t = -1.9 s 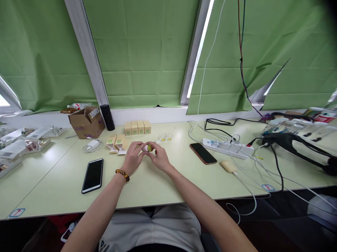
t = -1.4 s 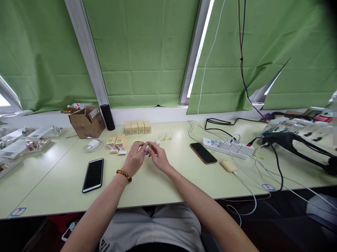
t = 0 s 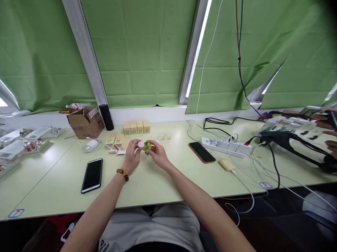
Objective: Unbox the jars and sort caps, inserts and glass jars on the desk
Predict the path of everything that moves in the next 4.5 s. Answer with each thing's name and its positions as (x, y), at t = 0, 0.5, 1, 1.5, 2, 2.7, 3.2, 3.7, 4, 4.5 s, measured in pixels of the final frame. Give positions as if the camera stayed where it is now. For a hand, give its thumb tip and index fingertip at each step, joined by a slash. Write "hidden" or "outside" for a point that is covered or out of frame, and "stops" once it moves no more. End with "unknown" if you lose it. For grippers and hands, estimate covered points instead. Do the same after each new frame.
white round cap: (141, 144) (130, 140) (134, 137) (144, 139) (152, 141) stops
green glass jar: (147, 146) (145, 152) (140, 161) (140, 162) (142, 162) (143, 161) (143, 161) (143, 161) (144, 157) (144, 149)
left hand: (140, 146)/(141, 142) (129, 140)/(131, 138) (140, 138)/(138, 134) (150, 142)/(152, 139) (151, 143)/(152, 141) (146, 144)/(148, 141) (144, 145)/(145, 146) (144, 145)/(145, 146) (142, 139)/(142, 140) (143, 152)/(143, 144)
right hand: (147, 150)/(147, 142) (145, 158)/(144, 149) (142, 168)/(138, 159) (142, 169)/(139, 160) (145, 167)/(142, 160) (146, 167)/(143, 160) (145, 167)/(143, 160) (145, 167)/(143, 160) (146, 162)/(143, 154) (146, 155)/(146, 146)

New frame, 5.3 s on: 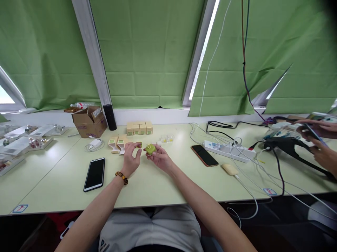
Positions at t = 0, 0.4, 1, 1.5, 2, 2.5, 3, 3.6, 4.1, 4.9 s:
green glass jar: (150, 148) (149, 151) (148, 151) (150, 149) (147, 151) (147, 150) (138, 151) (137, 155) (137, 154) (134, 144)
left hand: (140, 149)/(142, 144) (145, 151)/(147, 149) (145, 152)/(145, 153) (147, 155)/(146, 144) (145, 154)/(147, 147) (143, 154)/(147, 147) (138, 155)/(138, 149) (136, 158)/(137, 153) (137, 153)/(137, 156) (129, 146)/(131, 149)
right hand: (153, 153)/(149, 147) (151, 155)/(148, 150) (149, 156)/(147, 150) (149, 155)/(149, 146) (152, 153)/(148, 151) (152, 153)/(149, 155) (150, 144)/(147, 146) (147, 145)/(145, 145) (152, 162)/(150, 163) (152, 162)/(150, 163)

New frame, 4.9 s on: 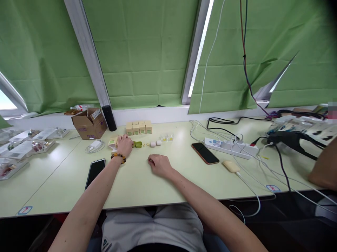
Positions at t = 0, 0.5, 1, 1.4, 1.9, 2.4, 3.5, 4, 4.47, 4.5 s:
left hand: (128, 146)/(131, 150) (129, 147)/(131, 149) (138, 147)/(139, 148) (137, 145)/(137, 148) (140, 152)/(140, 155) (145, 160)/(145, 163) (144, 157)/(144, 160) stops
right hand: (152, 162)/(150, 162) (152, 162)/(149, 162) (152, 162)/(150, 162) (151, 162)/(150, 162) (156, 150)/(154, 147) (154, 144)/(153, 141) (152, 133)/(151, 124) (153, 133)/(151, 127) stops

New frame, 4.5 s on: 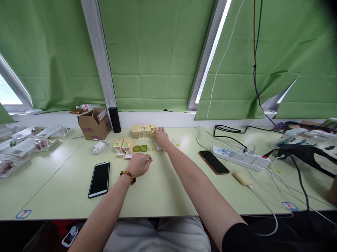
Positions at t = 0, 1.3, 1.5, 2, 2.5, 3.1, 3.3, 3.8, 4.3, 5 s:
small tan carton with green label: (154, 133) (155, 160) (155, 160) (156, 156) (158, 154) (155, 151) (156, 151) (157, 152) (158, 153) (156, 149)
left hand: (150, 160)/(150, 162) (144, 160)/(148, 155) (143, 159)/(147, 155) (144, 159)/(148, 156) (157, 162)/(155, 150) (149, 155)/(154, 146) (150, 156)/(156, 147) (151, 156)/(157, 148) (152, 157)/(158, 149) (153, 156)/(154, 148)
right hand: (158, 138)/(156, 132) (165, 162)/(164, 153) (164, 164)/(162, 155) (162, 164)/(162, 151) (157, 159)/(161, 149) (158, 156)/(159, 143) (160, 157)/(162, 143) (161, 158)/(162, 144) (161, 160)/(162, 145) (170, 148)/(173, 141)

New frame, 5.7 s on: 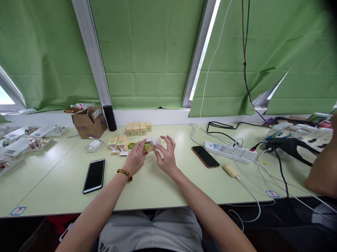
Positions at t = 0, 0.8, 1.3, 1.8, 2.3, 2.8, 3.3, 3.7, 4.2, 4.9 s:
small tan carton with green label: (148, 146) (149, 147) (150, 149) (146, 145) (137, 140) (140, 141) (149, 146) (150, 142) (151, 143) (151, 144)
green glass jar with clear lid: (148, 147) (150, 147) (157, 149) (155, 145) (153, 157) (153, 160) stops
left hand: (145, 152)/(146, 139) (145, 152)/(150, 141) (144, 154)/(156, 147) (140, 150)/(148, 140) (138, 144)/(131, 133) (136, 142)/(139, 141) (143, 145)/(146, 144) (148, 148)/(145, 139) (148, 150)/(148, 140) (148, 151)/(148, 142)
right hand: (157, 150)/(153, 148) (156, 152)/(151, 147) (156, 150)/(155, 150) (160, 143)/(162, 146) (156, 153)/(156, 154) (155, 150)/(154, 148) (152, 151)/(152, 144) (153, 148)/(156, 141) (154, 147)/(154, 142) (152, 150)/(152, 143)

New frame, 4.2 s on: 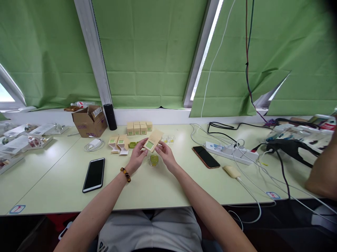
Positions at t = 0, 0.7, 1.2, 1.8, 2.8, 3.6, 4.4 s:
small tan carton with green label: (152, 142) (152, 143) (153, 143) (153, 143) (155, 144) (149, 144) (119, 160)
left hand: (149, 149)/(148, 139) (149, 151)/(148, 141) (150, 152)/(149, 140) (147, 150)/(148, 139) (151, 151)/(148, 150) (142, 149)/(140, 151) (117, 161)/(114, 160)

